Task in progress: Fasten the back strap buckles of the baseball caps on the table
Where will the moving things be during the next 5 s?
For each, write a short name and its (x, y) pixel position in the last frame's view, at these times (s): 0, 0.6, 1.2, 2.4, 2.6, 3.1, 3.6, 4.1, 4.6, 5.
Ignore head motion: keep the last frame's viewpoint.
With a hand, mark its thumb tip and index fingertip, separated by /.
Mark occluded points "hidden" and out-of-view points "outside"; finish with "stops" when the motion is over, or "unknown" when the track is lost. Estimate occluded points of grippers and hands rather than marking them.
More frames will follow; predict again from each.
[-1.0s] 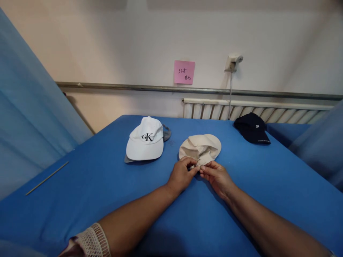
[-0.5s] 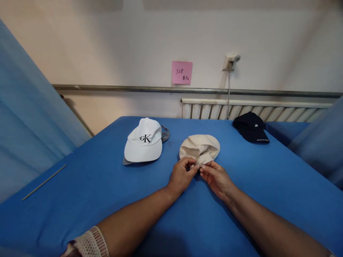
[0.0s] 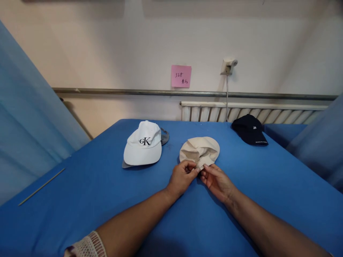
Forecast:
beige baseball cap: (199, 151) (200, 152) (200, 151) (200, 149) (199, 147) (197, 146) (198, 141) stops
left hand: (200, 170)/(197, 167) (202, 170)/(195, 166) (199, 167)/(192, 167) (199, 169)/(192, 167) (195, 165)/(190, 164) (196, 163)/(190, 162) (195, 155)/(193, 154) (195, 154)/(193, 158) (193, 158)/(191, 161) (195, 157)/(193, 160)
right hand: (204, 166)/(206, 165) (203, 166)/(205, 164) (205, 165)/(207, 162) (202, 161)/(202, 160) (202, 163)/(202, 161) (198, 158)/(201, 160) (197, 154)/(198, 154) (197, 155)/(198, 154) stops

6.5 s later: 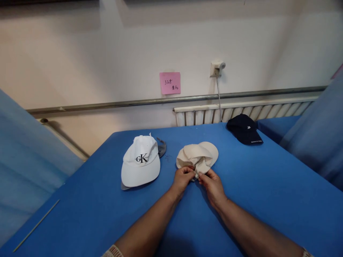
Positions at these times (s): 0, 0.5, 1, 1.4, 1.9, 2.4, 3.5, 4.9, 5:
right hand: (198, 172)/(198, 168) (199, 172)/(199, 168) (200, 171)/(199, 168) (200, 170)/(199, 168) (199, 170)/(198, 169) (204, 168)/(204, 169) (197, 174)/(196, 173) stops

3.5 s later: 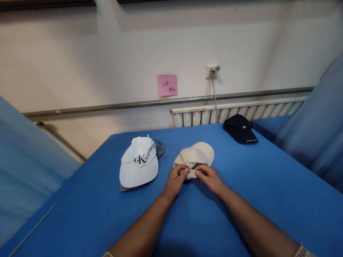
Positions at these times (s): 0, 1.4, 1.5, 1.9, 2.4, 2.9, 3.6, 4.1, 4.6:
left hand: (189, 170)/(189, 172) (191, 173)/(189, 170) (191, 174)/(189, 169) (190, 178)/(192, 176) (190, 181)/(194, 177) (191, 184)/(195, 175) (191, 179)/(190, 174) (195, 183)/(194, 174) (183, 168)/(179, 166)
right hand: (195, 173)/(194, 172) (196, 172)/(194, 171) (195, 174)/(192, 172) (197, 177)/(192, 175) (199, 175)/(196, 176) (200, 177)/(197, 176) (200, 175)/(201, 181) (200, 173)/(200, 173) (207, 170)/(207, 168)

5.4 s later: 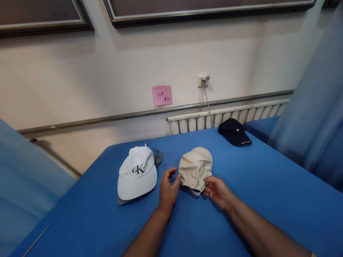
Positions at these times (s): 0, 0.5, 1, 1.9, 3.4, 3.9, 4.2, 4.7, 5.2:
beige baseball cap: (195, 169) (198, 167) (196, 166) (196, 167) (186, 170) (186, 174) (190, 179) (195, 171) (195, 166)
left hand: (179, 175)/(177, 170) (190, 165)/(195, 164) (185, 160)/(189, 158) (185, 180)/(185, 183) (166, 179)/(163, 182) (168, 179)/(167, 183) (169, 179)/(165, 185) (170, 180)/(170, 182) (174, 182)/(173, 179)
right hand: (204, 181)/(204, 180) (203, 183)/(200, 178) (208, 169)/(209, 170) unknown

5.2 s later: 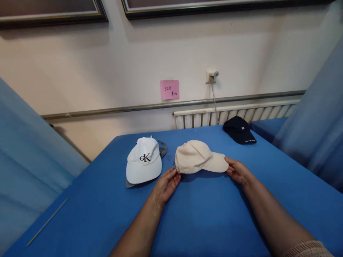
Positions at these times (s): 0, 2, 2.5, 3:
beige baseball cap: (198, 158) hidden (278, 159) (278, 159)
left hand: (177, 170)/(176, 168) (184, 170)/(182, 168) (187, 174)/(186, 171) (189, 180)/(188, 177)

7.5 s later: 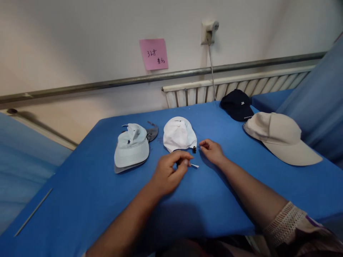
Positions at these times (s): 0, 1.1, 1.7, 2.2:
right hand: (201, 148)/(199, 145) (186, 146)/(188, 149) (187, 149)/(188, 151) (186, 150)/(186, 151)

